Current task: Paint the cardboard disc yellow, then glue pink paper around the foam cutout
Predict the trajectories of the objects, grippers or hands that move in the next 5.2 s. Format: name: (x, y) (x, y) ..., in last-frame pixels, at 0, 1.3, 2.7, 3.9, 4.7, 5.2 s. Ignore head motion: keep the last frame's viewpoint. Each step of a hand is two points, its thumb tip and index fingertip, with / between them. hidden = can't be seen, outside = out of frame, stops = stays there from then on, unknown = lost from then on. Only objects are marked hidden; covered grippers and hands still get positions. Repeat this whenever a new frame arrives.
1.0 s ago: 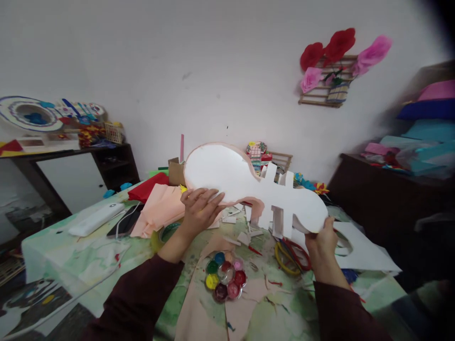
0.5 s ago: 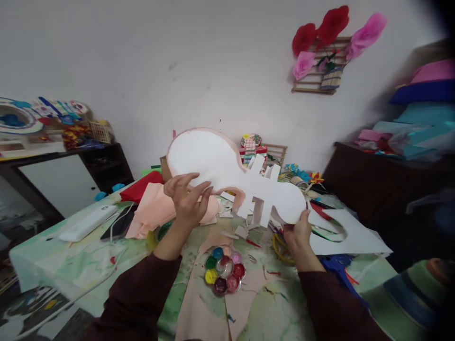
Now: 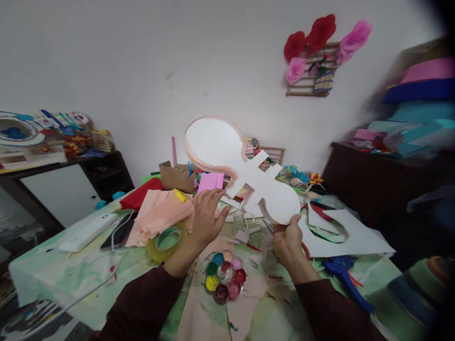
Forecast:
white foam cutout with pink paper edging: (243, 171) (229, 169) (236, 167) (258, 168) (252, 186) (248, 153)
left hand: (227, 205)/(226, 192) (219, 195)/(222, 179) (228, 192)/(233, 187) (200, 176)/(206, 182) (241, 212)/(241, 211) (246, 207)/(244, 201)
right hand: (297, 213)/(293, 206) (287, 215)/(281, 205) (286, 217)/(280, 207) (316, 201)/(316, 195) (304, 207)/(301, 202) (272, 211)/(268, 203)

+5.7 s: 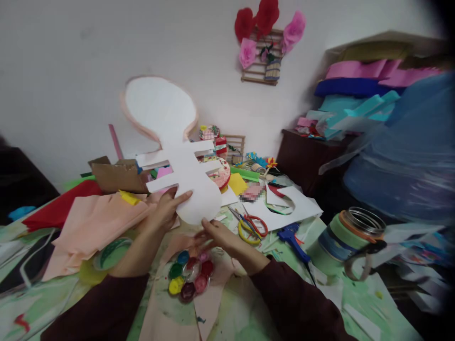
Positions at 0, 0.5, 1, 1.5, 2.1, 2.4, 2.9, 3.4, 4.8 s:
white foam cutout with pink paper edging: (178, 152) (205, 166) (231, 175) (231, 180) (234, 183) (232, 183) (230, 181) (231, 179) (136, 171)
left hand: (195, 193)/(191, 186) (203, 203)/(200, 196) (221, 222)/(223, 209) (223, 222)/(222, 208) (226, 229)/(228, 210) (227, 228)/(228, 215) (224, 225)/(226, 210) (227, 228)/(229, 209) (151, 221)/(146, 212)
right hand: (200, 222)/(198, 231) (230, 178)/(231, 159) (233, 177)/(245, 153) (240, 177)/(262, 151) (245, 173)/(266, 153) (235, 178)/(256, 154) (234, 180)/(255, 153) (234, 180)/(254, 152) (277, 245)/(280, 232)

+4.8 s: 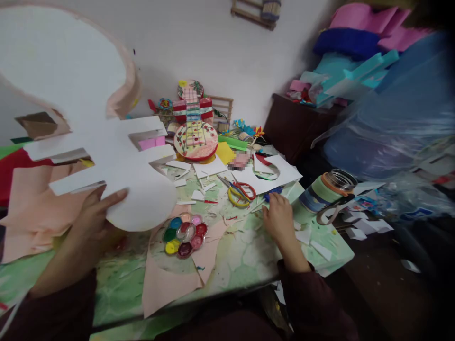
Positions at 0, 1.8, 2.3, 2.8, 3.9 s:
white foam cutout with pink paper edging: (96, 128) (159, 156) (215, 155) (229, 152) (251, 152)
left hand: (132, 191)/(124, 182) (157, 200)/(164, 191) (203, 212)/(206, 187) (222, 211)/(220, 189) (191, 263)/(193, 212)
right hand: (264, 205)/(267, 195) (224, 203)/(221, 191) (230, 195)/(227, 196) (244, 195)/(241, 195) (260, 185)/(257, 180)

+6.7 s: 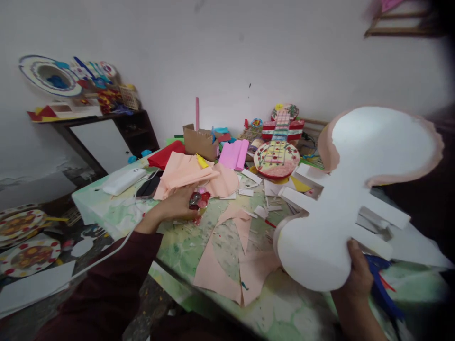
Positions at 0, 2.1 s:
ring of colorful paint pots: (199, 201) (147, 207)
left hand: (199, 213)/(204, 183) (158, 214)/(150, 190)

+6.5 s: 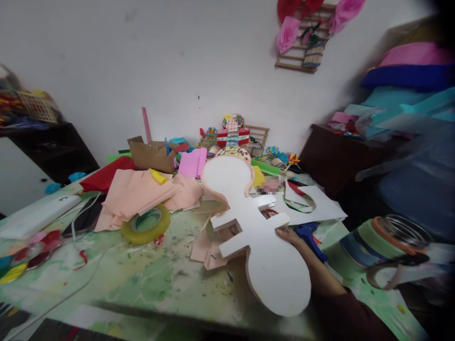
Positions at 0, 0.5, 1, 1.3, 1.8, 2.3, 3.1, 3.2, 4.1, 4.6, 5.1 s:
white foam cutout with pink paper edging: (247, 220) (238, 229) (240, 238) (241, 244) (250, 226) (255, 168) (224, 185) (224, 186) (228, 184) (232, 186) (232, 186)
cut scrap of peach paper: (210, 248) (208, 258) (195, 251) stops
right hand: (278, 229)/(272, 232) (273, 243)/(264, 237) unknown

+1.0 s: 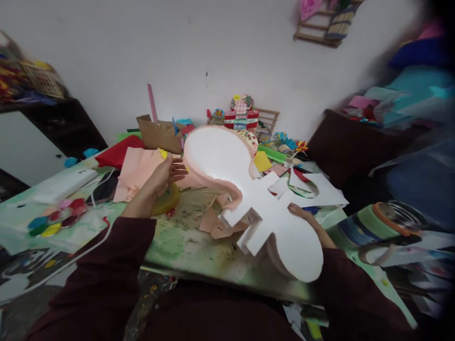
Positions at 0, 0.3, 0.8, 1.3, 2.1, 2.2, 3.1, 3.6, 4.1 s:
white foam cutout with pink paper edging: (246, 215) (246, 220) (255, 206) (264, 150) (233, 165) (233, 166) (237, 165) (240, 166) (240, 167)
left hand: (171, 152)/(183, 161) (174, 153)/(189, 162) (151, 145)/(181, 155) (184, 145)/(195, 162) (225, 151)/(222, 151) (225, 152)/(223, 155) (226, 154)/(228, 139) (229, 155)/(228, 137) (233, 160)/(234, 145)

